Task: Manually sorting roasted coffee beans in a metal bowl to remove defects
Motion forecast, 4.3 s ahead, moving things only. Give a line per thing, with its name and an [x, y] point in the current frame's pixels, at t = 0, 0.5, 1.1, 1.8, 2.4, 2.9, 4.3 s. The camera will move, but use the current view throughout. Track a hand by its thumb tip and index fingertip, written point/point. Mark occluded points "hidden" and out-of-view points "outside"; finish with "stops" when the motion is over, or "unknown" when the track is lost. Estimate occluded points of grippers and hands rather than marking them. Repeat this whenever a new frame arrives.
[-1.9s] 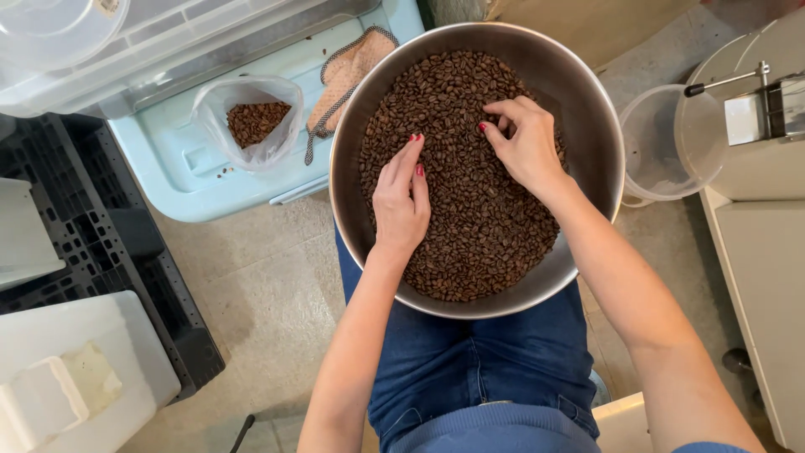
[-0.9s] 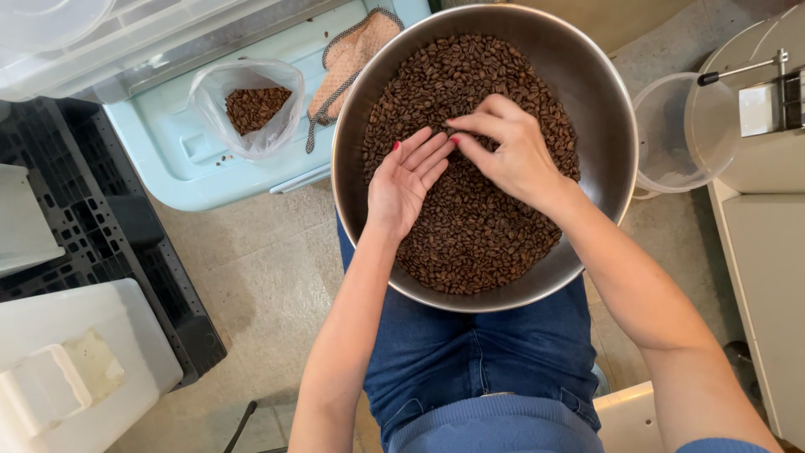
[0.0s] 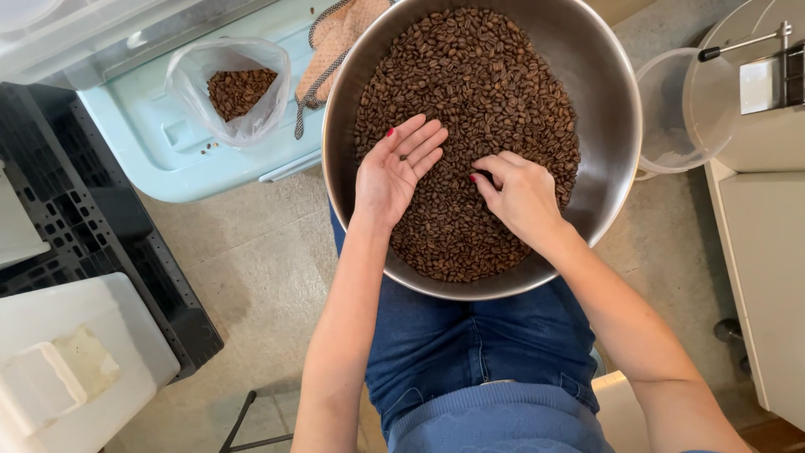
single roasted coffee bean: [402, 159] [422, 169] [419, 163] [411, 167] [392, 175] hidden hidden
left hand: [396, 130]/[424, 117] [419, 142]/[453, 138] [413, 138]/[447, 131] [404, 140]/[433, 127] [384, 158]/[401, 134] [378, 171]/[375, 132] [274, 112]/[257, 81]
right hand: [479, 175]/[474, 166] [487, 172]/[471, 163] [483, 209]/[475, 201] [508, 208]/[500, 197] [467, 216]/[446, 196] [439, 182]/[432, 118] [411, 112]/[409, 98]

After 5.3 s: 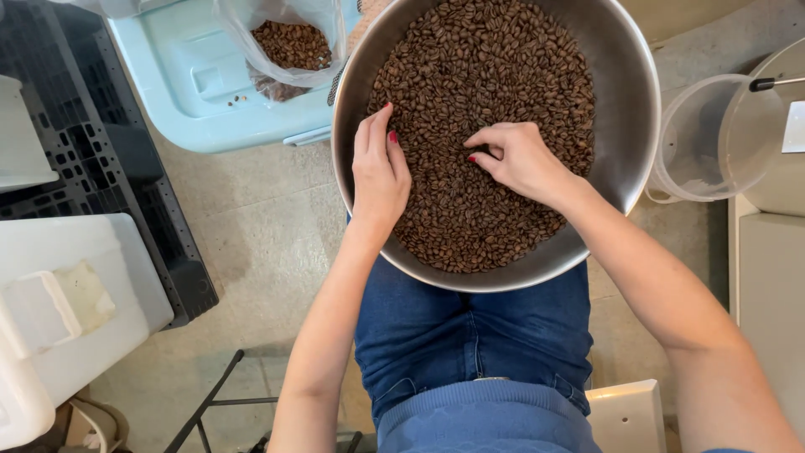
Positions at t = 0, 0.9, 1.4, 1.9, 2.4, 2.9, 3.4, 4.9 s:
left hand: [386, 135]/[389, 103] [378, 144]/[386, 121] stops
right hand: [479, 154]/[467, 143] [425, 152]/[411, 141] [451, 129]/[439, 134] [439, 182]/[428, 178] [440, 174]/[433, 176] [509, 118]/[496, 113] [505, 109]/[493, 112] [452, 110]/[440, 104]

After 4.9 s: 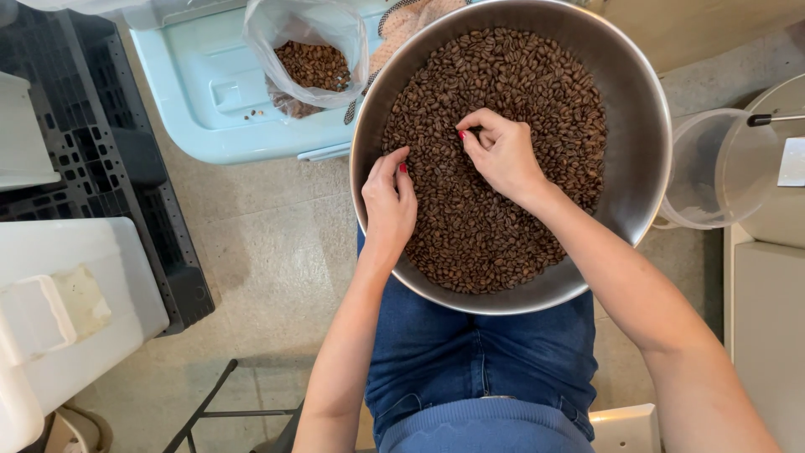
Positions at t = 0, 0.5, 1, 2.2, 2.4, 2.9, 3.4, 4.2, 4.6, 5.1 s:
left hand: [395, 167]/[405, 148] [394, 168]/[405, 148] [395, 166]/[405, 147] [398, 167]/[405, 142] [400, 166]/[406, 139] [402, 167]/[407, 137] [404, 168]/[408, 137] [403, 168]/[406, 136] [401, 166]/[399, 131] [404, 168]/[399, 132]
right hand: [470, 136]/[459, 130] [467, 133]/[459, 125] [460, 129]/[452, 124] [443, 155]/[430, 147] [446, 151]/[436, 148] [447, 153]/[433, 150] [468, 142]/[453, 145] [438, 137]/[433, 143] [465, 124]/[448, 134] [422, 131]/[412, 125]

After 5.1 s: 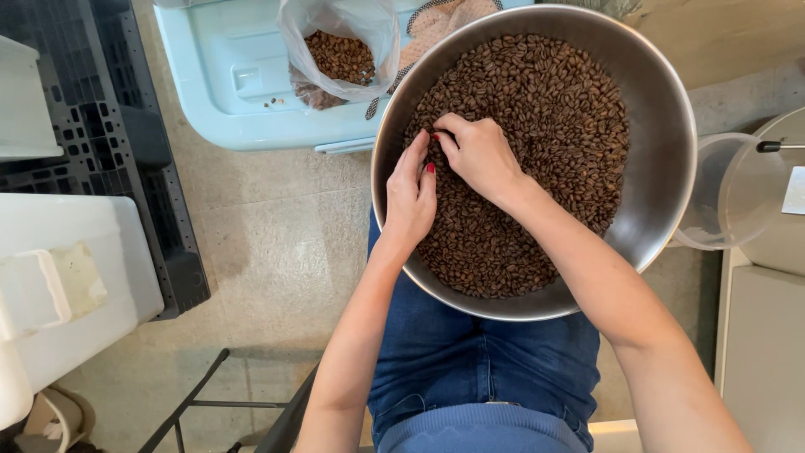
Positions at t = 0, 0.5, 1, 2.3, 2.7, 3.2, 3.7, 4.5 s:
right hand: [445, 132]/[435, 125] [520, 139]/[524, 133] [529, 131]/[522, 157] [505, 158]/[495, 166] [495, 172]/[482, 165] [503, 162]/[487, 167] [472, 171]/[460, 166] [604, 181]/[591, 175]

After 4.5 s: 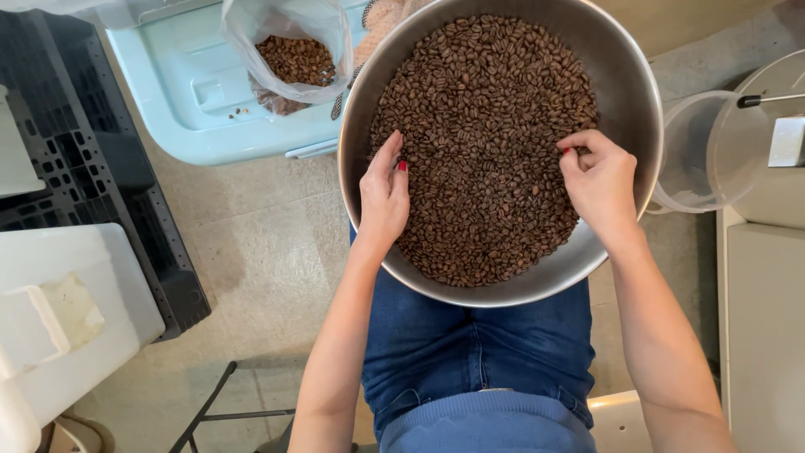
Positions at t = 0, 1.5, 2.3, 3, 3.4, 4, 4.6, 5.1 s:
right hand: [574, 156]/[561, 151] [521, 221]/[509, 213] [506, 215]/[498, 214] [484, 226]/[474, 221] [470, 228]/[463, 220] [490, 222]/[482, 232] [437, 230]/[431, 226] [490, 191]/[479, 204]

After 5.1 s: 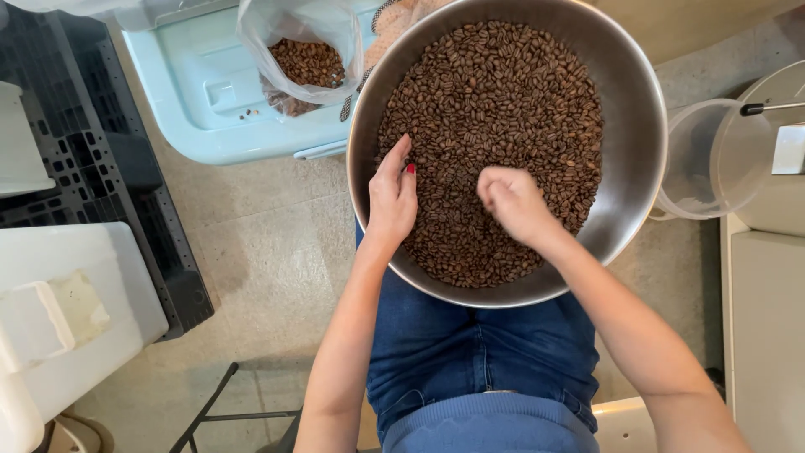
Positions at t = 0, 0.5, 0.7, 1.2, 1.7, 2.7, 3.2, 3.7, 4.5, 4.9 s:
left hand: [407, 168]/[406, 136] [407, 168]/[406, 136] [408, 168]/[406, 135] [407, 167]/[406, 134] [406, 169]/[405, 136] [409, 172]/[405, 138] [410, 178]/[412, 167] [401, 156]/[380, 127] [412, 167]/[393, 131] [415, 168]/[409, 132]
right hand: [496, 193]/[485, 206] [485, 190]/[471, 186] [478, 191]/[467, 187] [504, 174]/[495, 180] [472, 144]/[453, 141] [370, 75]/[368, 88] [288, 80]/[273, 53] [480, 118]/[490, 99] [532, 205]/[514, 191] [481, 167]/[471, 161]

